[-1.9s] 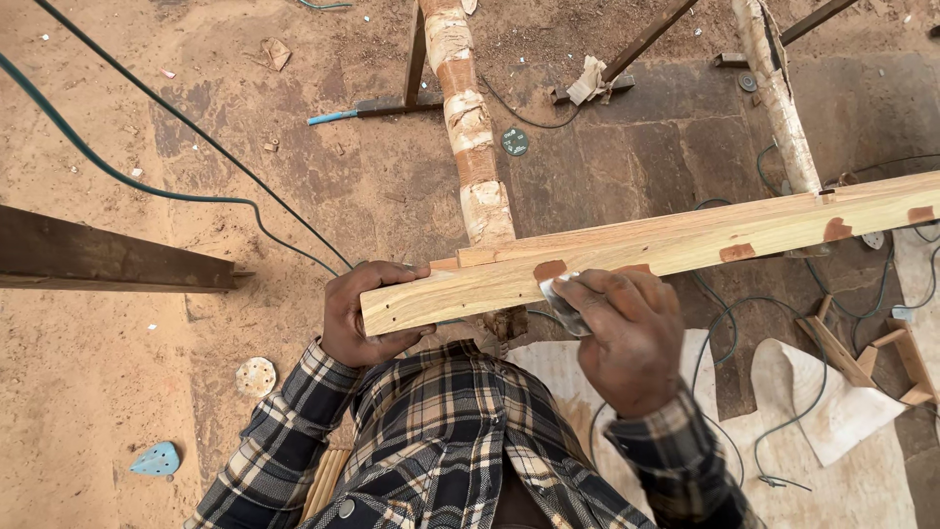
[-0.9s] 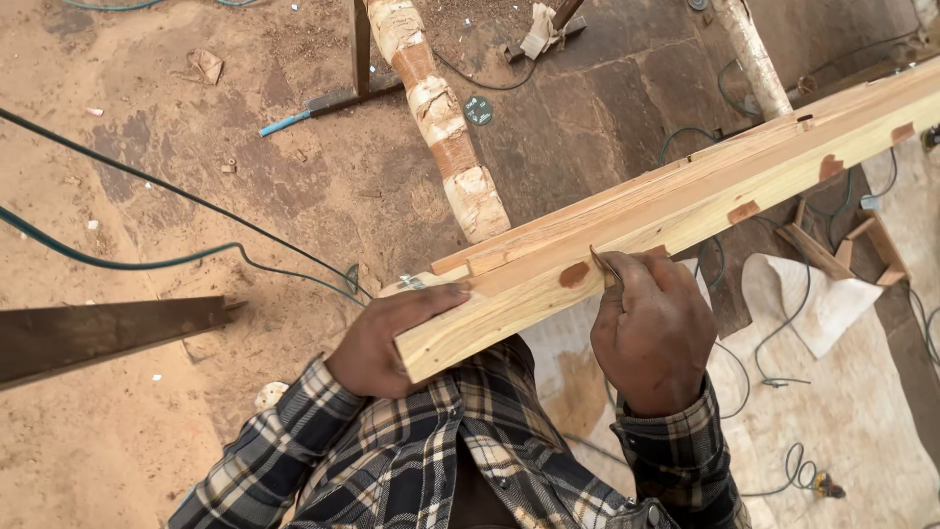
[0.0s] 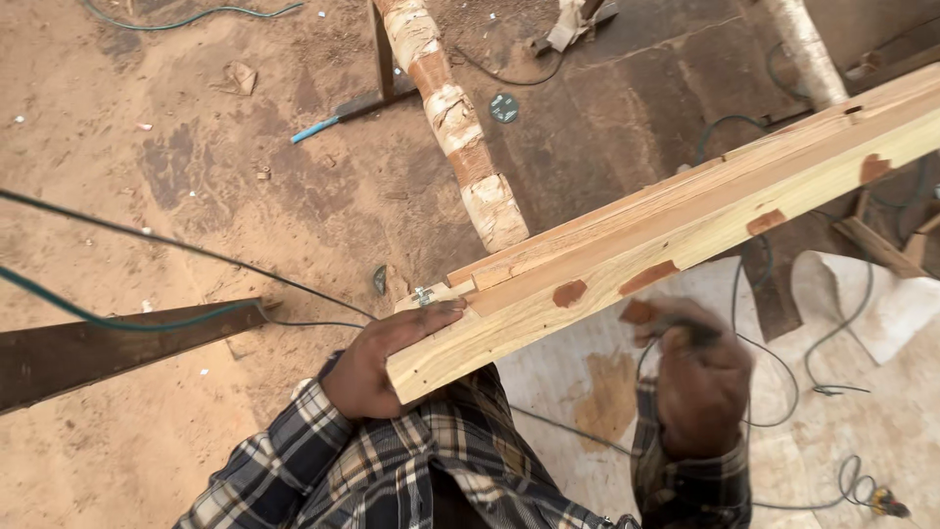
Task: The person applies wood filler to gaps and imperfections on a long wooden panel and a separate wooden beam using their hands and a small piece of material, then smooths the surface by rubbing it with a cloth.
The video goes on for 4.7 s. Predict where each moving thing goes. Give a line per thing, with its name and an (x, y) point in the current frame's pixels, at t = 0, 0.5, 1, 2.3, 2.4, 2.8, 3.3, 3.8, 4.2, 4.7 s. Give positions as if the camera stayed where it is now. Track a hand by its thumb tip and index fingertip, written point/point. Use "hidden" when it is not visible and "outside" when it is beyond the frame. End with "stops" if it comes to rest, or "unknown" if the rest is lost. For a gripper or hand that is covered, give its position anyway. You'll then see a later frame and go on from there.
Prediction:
small flat metal putty scraper: (656, 317) (586, 313) (611, 301) (559, 338) (554, 320) (499, 354) (464, 362) (474, 354) (469, 356) (515, 373)
long wooden panel with hinges: (676, 228) (677, 220) (692, 202) (668, 199) (669, 198) (648, 206) (633, 205) (634, 197) (633, 196) (623, 194)
left hand: (441, 388)/(456, 314) (466, 373)/(480, 303) (462, 362)/(483, 297) (472, 362)/(485, 295) (471, 364)/(486, 296) (478, 365)/(483, 295) (483, 360)/(479, 289) (487, 359)/(484, 290) stops
right hand: (669, 320)/(653, 294) (588, 337)/(588, 313) (625, 316)/(612, 287) (568, 341)/(549, 325) (561, 322)/(551, 302) (515, 357)/(500, 326) (480, 368)/(466, 343) (502, 343)/(472, 329) (496, 349)/(464, 338) (538, 362)/(500, 354)

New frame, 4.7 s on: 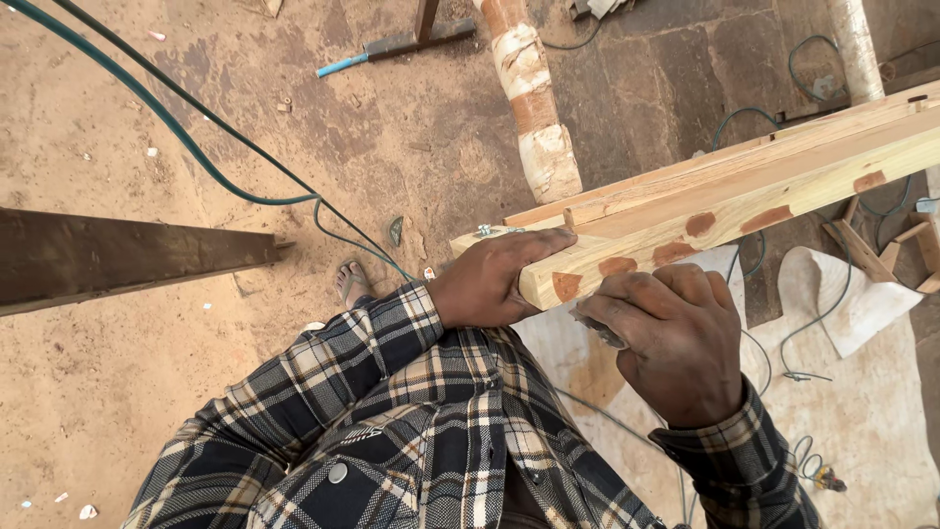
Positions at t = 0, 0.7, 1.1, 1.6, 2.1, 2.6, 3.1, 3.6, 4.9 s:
small flat metal putty scraper: (596, 326) (664, 239) (706, 221) (727, 200) (718, 206) (690, 197) (644, 225) hidden hidden
long wooden panel with hinges: (764, 188) (737, 220) (751, 229) (768, 197) (761, 207) (738, 186) (731, 191) (759, 180) (807, 180)
left hand: (550, 309)/(572, 242) (539, 305)/(549, 242) (490, 283)/(500, 240) (428, 318)/(439, 285) (455, 329)/(470, 302) (487, 321)/(499, 300) (554, 309)/(564, 221) (566, 271)/(576, 213) (555, 279)/(572, 237)
right hand: (621, 323)/(590, 304) (647, 251)/(650, 210) (697, 232)/(702, 193) (728, 223)/(740, 168) (719, 224)/(729, 175) (687, 221)/(698, 175) (672, 242)/(659, 204) (588, 277)/(564, 267) (595, 272)/(579, 260)

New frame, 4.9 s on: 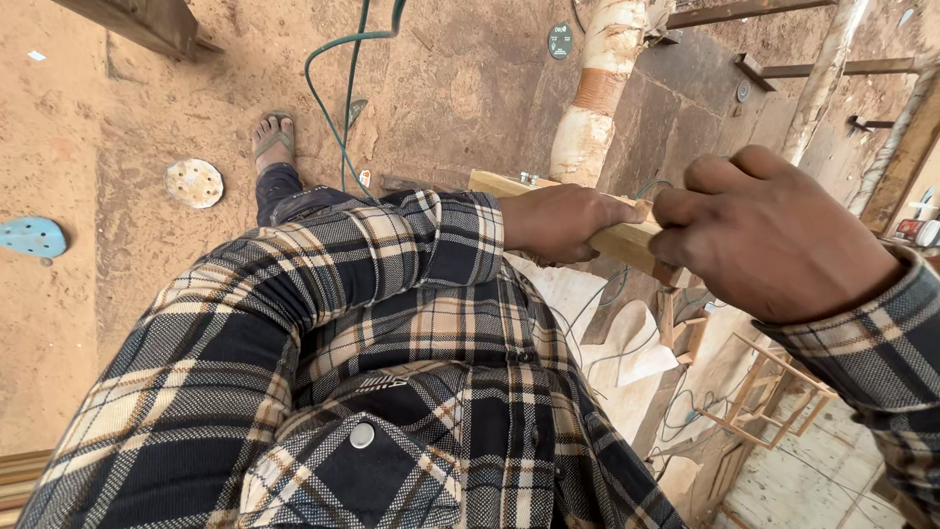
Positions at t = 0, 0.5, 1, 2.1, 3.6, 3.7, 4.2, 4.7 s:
small flat metal putty scraper: hidden hidden hidden (769, 286) (699, 341) (724, 345) (837, 343) (787, 386)
long wooden panel with hinges: (881, 264) (674, 235) (876, 272) (750, 240) (881, 319) (875, 319) (856, 329) (798, 324)
left hand: (597, 258)/(629, 227) (608, 266)/(640, 217) (604, 267)/(631, 231) (597, 255)/(638, 209) (605, 278)/(684, 232) (614, 286)/(695, 234) (626, 292)/(707, 232) (578, 266)/(610, 229)
right hand: (696, 267)/(675, 251) (749, 255)/(732, 238) (686, 276)/(678, 257) (826, 291)/(764, 272) (701, 354)/(706, 336) (724, 359)/(729, 341) (843, 357)/(852, 339) (788, 398)/(793, 382)

